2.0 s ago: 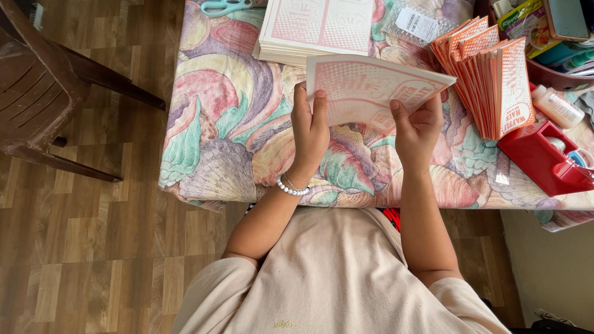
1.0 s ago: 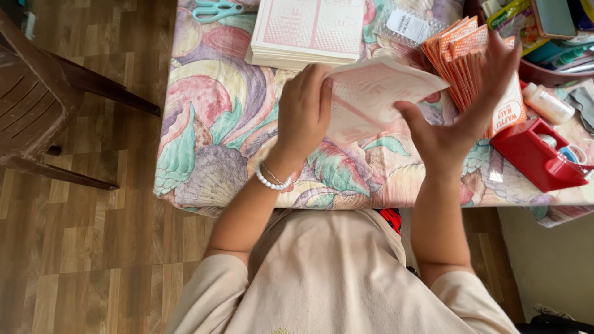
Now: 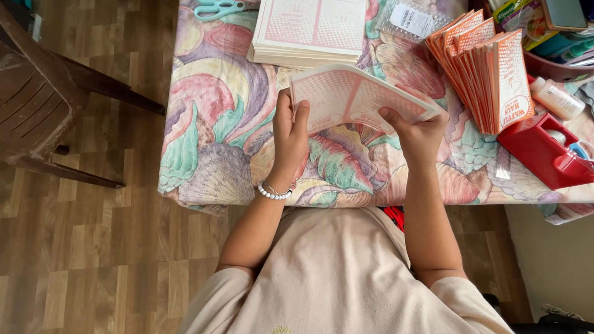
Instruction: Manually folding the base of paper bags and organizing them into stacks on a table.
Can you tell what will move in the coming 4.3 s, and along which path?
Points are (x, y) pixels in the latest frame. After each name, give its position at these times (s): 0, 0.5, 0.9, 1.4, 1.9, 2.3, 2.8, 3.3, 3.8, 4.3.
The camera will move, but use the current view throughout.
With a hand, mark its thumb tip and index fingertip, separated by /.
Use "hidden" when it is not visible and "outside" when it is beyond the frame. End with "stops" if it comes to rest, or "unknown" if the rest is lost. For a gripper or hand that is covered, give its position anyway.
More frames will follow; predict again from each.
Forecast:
white and orange printed paper bag sheets: (355, 96) (352, 96) (349, 96) (352, 98) (349, 99) (363, 149) (341, 104) (340, 105) (342, 150) (344, 150)
left hand: (302, 106)/(305, 99) (302, 104)/(307, 101) (300, 104)/(305, 99) (304, 98)/(302, 107) (305, 100)/(306, 108) (301, 127)/(292, 92) (283, 90)/(303, 76) (278, 90)/(305, 81) (297, 114)/(300, 111) (301, 116)/(301, 113)
right hand: (374, 110)/(396, 91) (372, 106)/(389, 100) (374, 114)/(392, 102) (387, 83)/(413, 55) (367, 63)/(366, 70) (382, 91)/(371, 95) (397, 71)/(390, 60) (411, 71)/(409, 64) (385, 110)/(382, 102) (346, 110)/(344, 90)

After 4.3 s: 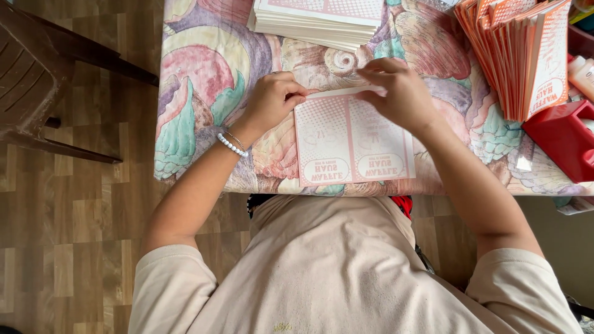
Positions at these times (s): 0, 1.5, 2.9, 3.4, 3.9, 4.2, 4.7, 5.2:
left hand: (306, 98)/(307, 95) (302, 98)/(312, 101) (292, 107)/(298, 101) (311, 117)/(328, 85) (318, 122)/(334, 93) (319, 114)/(332, 93) (322, 121)/(338, 97) (329, 111)/(337, 102)
right hand: (358, 93)/(356, 70) (344, 98)/(352, 104) (343, 103)/(324, 96) (340, 105)/(337, 99) (350, 97)/(356, 102) (363, 96)/(366, 100) (364, 98)/(370, 104) (366, 96)/(370, 106)

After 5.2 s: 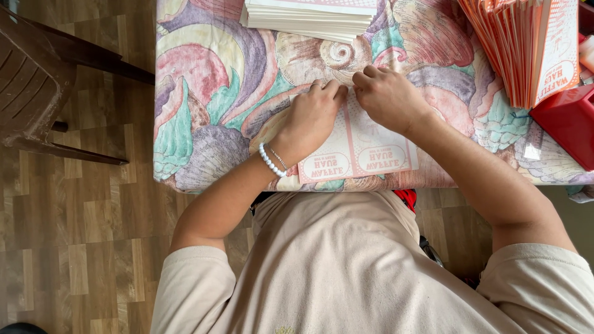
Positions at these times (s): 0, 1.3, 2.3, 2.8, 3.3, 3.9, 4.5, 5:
left hand: (327, 106)/(335, 96) (338, 107)/(356, 86) (351, 99)/(363, 88) (351, 107)/(371, 85) (355, 111)/(370, 84) (355, 111)/(363, 84) (357, 102)/(364, 92) (355, 111)/(368, 84)
right hand: (365, 89)/(369, 99) (395, 86)/(395, 98) (384, 94)/(372, 81) (412, 94)/(402, 76) (395, 88)/(392, 82) (403, 92)/(390, 85) (403, 93)/(386, 80) (406, 87)/(403, 74)

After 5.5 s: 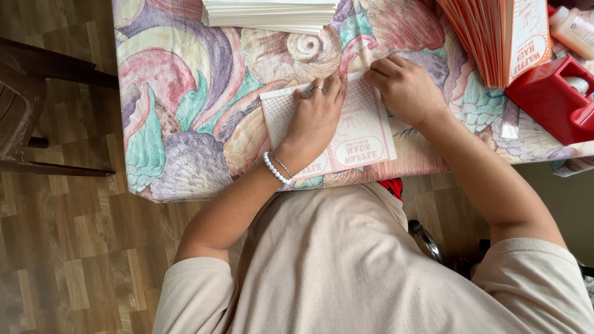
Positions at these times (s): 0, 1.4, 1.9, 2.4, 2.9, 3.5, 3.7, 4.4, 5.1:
white and orange printed paper bag sheets: (328, 125) (326, 125) (356, 91) (328, 95) (337, 103) (348, 118) (342, 120) stops
left hand: (331, 105)/(341, 77) (334, 74)/(344, 80) (326, 55)/(316, 62) (272, 93)/(276, 82) (268, 116)/(279, 95) (281, 132)/(272, 105) (286, 128)/(284, 104) (297, 130)/(290, 102) (296, 130)/(289, 99)
right hand: (383, 77)/(370, 76) (407, 62)/(388, 60) (448, 108)/(462, 34) (351, 88)/(370, 72) (362, 94)/(385, 72) (361, 109)/(378, 66) (357, 109)/(377, 61) (290, 74)/(288, 56) (294, 72)/(290, 74)

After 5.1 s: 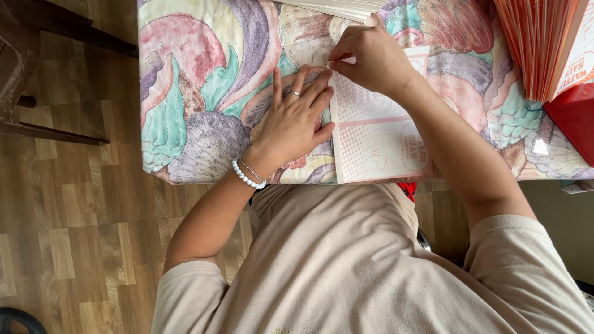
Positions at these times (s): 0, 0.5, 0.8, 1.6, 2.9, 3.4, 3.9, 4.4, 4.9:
left hand: (334, 124)/(330, 91) (327, 112)/(322, 93) (324, 65)/(329, 49) (317, 94)/(334, 70) (338, 87)/(337, 94) (347, 88)/(351, 80) (347, 92)/(364, 64) (348, 90)/(371, 57) (350, 88)/(368, 61)
right hand: (336, 61)/(332, 62) (336, 65)/(331, 69) (334, 57)/(328, 65) (362, 66)/(363, 69) (395, 68)/(387, 65) (392, 64)/(389, 67) (395, 63)/(387, 61) (400, 63)/(398, 72) (397, 62)/(392, 59)

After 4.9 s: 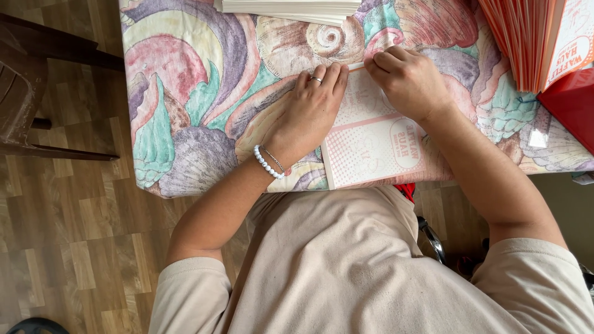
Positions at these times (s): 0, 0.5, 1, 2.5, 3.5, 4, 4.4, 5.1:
white and orange printed paper bag sheets: (371, 122) (371, 121) (371, 120) (366, 121) (389, 112) (391, 120) (389, 125) (360, 177)
left hand: (329, 93)/(344, 65) (333, 97)/(342, 75) (336, 82)/(352, 69) (342, 88)/(362, 62) (310, 124)/(308, 91) (323, 129)/(322, 119) (318, 129)/(317, 120) (309, 135)/(316, 146)
right hand: (375, 63)/(371, 61) (375, 59)/(385, 74) (371, 60)/(372, 67) (437, 56)/(406, 49) (409, 103)/(422, 102) (408, 112)/(424, 111) (418, 123)/(434, 106) (469, 192)/(474, 90)

